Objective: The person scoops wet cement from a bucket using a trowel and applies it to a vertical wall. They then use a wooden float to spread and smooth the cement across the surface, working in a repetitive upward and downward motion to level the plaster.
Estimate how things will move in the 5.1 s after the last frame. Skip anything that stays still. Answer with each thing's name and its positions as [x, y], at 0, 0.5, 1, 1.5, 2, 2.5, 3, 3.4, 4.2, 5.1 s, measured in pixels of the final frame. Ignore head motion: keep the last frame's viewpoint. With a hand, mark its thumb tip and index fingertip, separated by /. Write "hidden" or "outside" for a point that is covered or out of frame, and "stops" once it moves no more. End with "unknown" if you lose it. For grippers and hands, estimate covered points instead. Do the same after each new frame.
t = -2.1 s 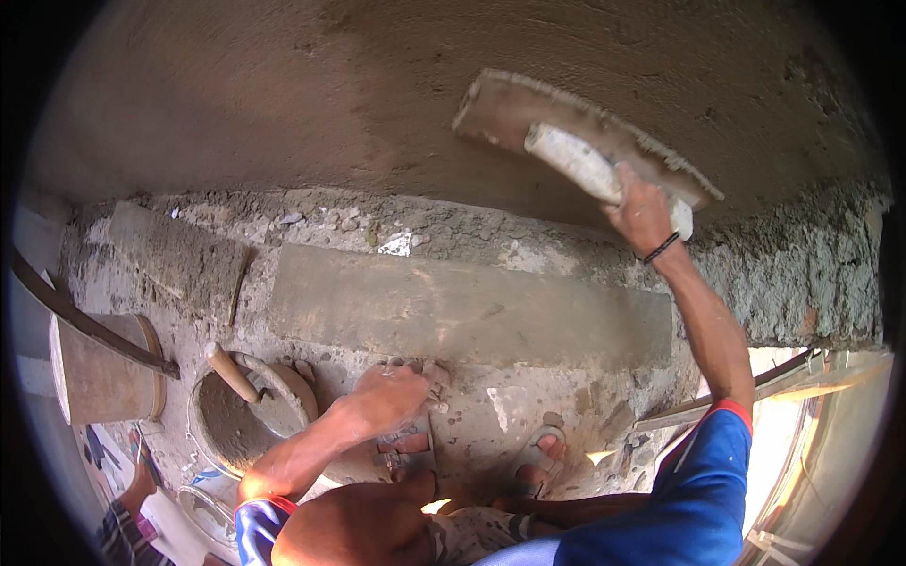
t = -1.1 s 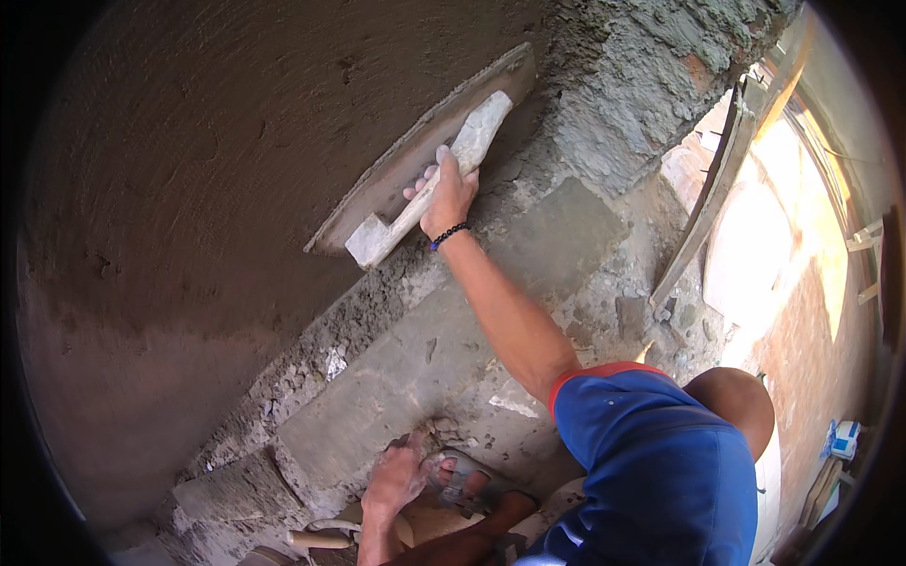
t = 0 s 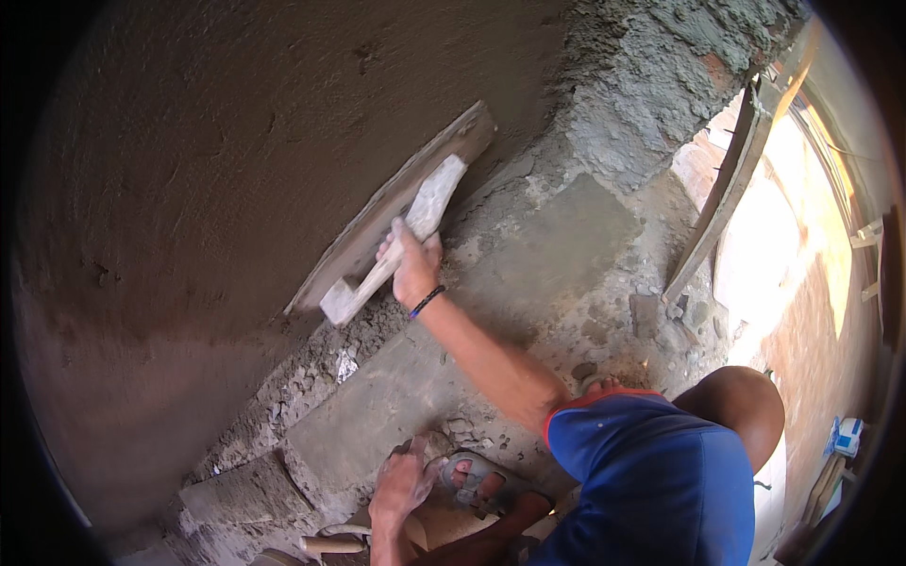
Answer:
wooden plastering float: [392, 219] [452, 175] [407, 48] outside [517, 47] outside [517, 28] [438, 62] [533, 35] [474, 92]
left hand: [442, 464]/[424, 439] [459, 446]/[438, 420] [459, 445]/[439, 420] [423, 422]/[398, 395] [352, 476]/[315, 439] [409, 480]/[381, 432] [418, 513]/[383, 474] [428, 507]/[405, 462] [479, 497]/[443, 443] [464, 541]/[423, 484]
right hand: [395, 222]/[406, 222] [480, 163]/[480, 170] [412, 49]/[429, 50] outside [528, 83]/[546, 66] outside [529, 64]/[543, 57] [471, 101]/[476, 72] [532, 50]/[544, 39] [470, 147]/[475, 130]

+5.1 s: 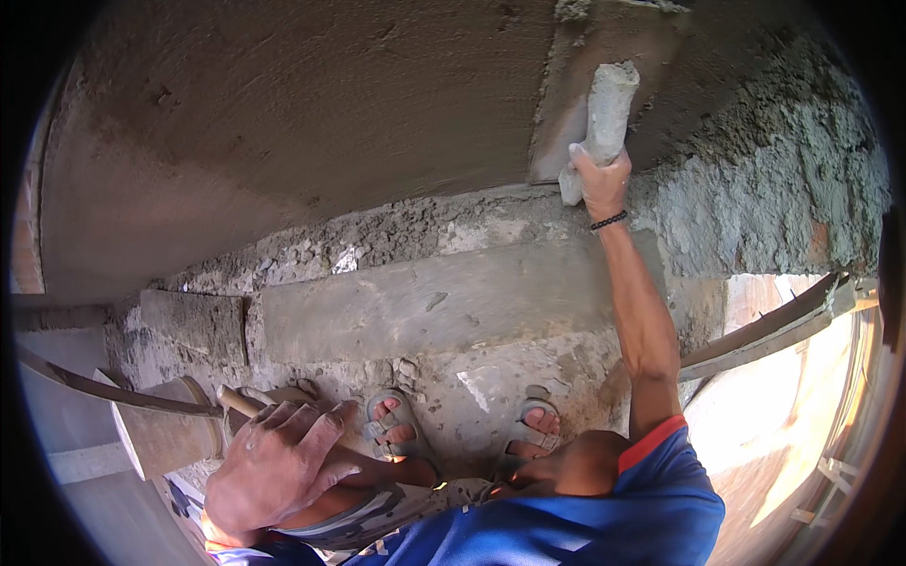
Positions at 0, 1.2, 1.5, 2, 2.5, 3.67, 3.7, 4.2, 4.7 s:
wooden plastering float: [602, 99] [520, 133] [604, 234] [514, 241] [533, 171] [350, 206] [351, 204] [348, 164] [313, 39]
left hand: [347, 472]/[345, 408] [355, 538]/[341, 487] [393, 513]/[409, 477] [387, 515]/[405, 475] [355, 503]/[368, 468] [319, 514]/[325, 471] [318, 516]/[324, 472] unknown
right hand: [568, 145]/[582, 133] [505, 157]/[540, 92] [621, 227]/[625, 222] [542, 231]/[539, 237] [567, 177]/[554, 183] [356, 205]/[351, 214] [357, 205]/[352, 214] [323, 174]/[324, 181] [303, 39]/[346, 30]

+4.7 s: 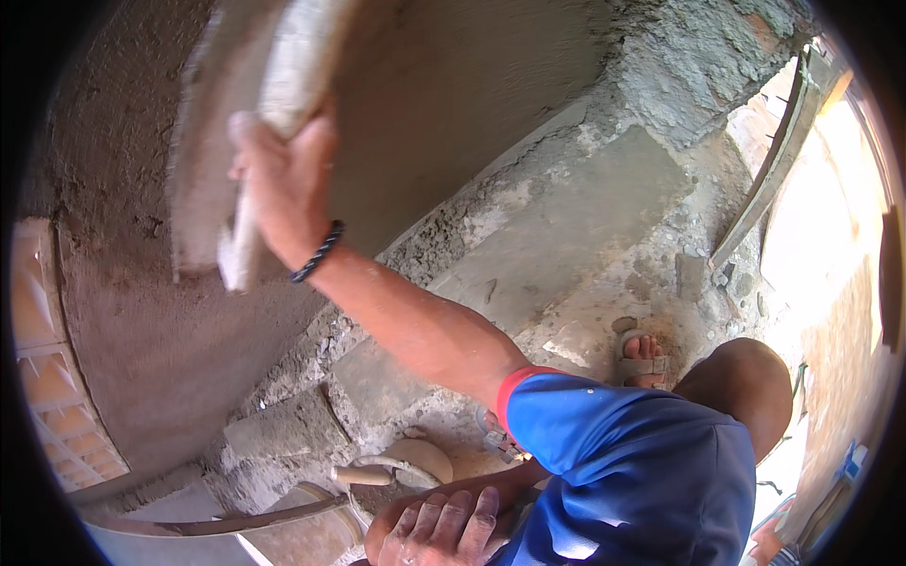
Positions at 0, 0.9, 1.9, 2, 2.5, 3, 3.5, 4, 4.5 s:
wooden plastering float: [255, 120] [376, 246] [455, 156] [444, 174] [288, 177] [444, 21] [485, 141] [466, 124] [336, 39]
right hand: [247, 123]/[277, 101] [368, 257]/[367, 261] [468, 151]/[468, 160] [456, 169]/[455, 179] [283, 241]/[304, 225] [452, 3]/[484, 9] [516, 127]/[516, 134] [506, 111]/[507, 116] [300, 79]/[338, 61]

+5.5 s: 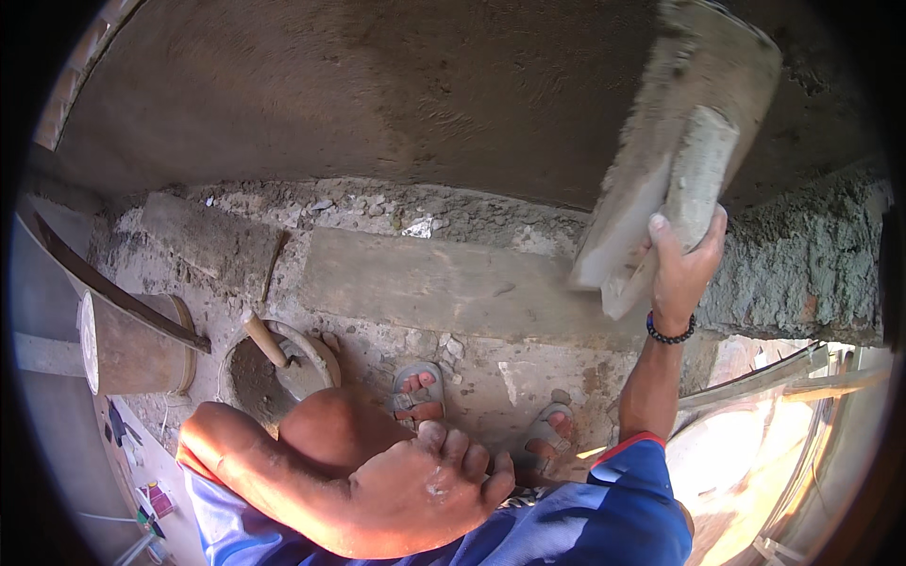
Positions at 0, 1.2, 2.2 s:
wooden plastering float: [677, 163] [547, 324] [544, 327]
left hand: [456, 489]/[491, 451] [242, 410]/[219, 407] [243, 412]/[249, 403]
right hand: [656, 220]/[682, 198] [562, 346]/[560, 318] [566, 350]/[568, 321]

